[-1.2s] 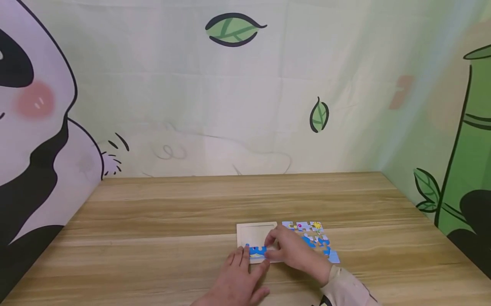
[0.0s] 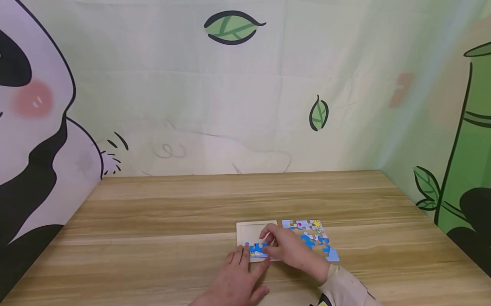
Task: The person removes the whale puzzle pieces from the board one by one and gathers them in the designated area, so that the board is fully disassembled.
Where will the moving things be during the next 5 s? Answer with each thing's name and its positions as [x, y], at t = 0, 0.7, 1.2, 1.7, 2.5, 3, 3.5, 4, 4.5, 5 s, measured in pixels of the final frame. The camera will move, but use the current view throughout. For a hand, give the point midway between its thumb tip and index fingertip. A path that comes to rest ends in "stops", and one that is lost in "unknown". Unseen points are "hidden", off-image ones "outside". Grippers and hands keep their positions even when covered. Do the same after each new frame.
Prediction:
blue whale puzzle edge piece: [259, 250] [267, 240] [278, 234] [292, 238] [310, 253] [313, 260] stops
right hand: [258, 238] [265, 228] [275, 221] [287, 224] [302, 236] [305, 242] [304, 243] [293, 231] [281, 227] [267, 230]

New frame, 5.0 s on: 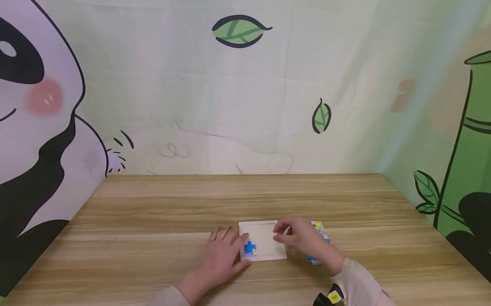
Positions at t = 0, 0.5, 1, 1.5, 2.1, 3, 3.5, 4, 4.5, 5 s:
blue whale puzzle corner piece: [250, 249] [250, 249] [250, 249] [249, 249] [249, 249] [270, 240] [284, 241] [292, 245] [296, 255] [295, 255]
right hand: [270, 230] [256, 235] [249, 238] [249, 237] [248, 234] [266, 226] [279, 227] [287, 232] [288, 239] [286, 240]

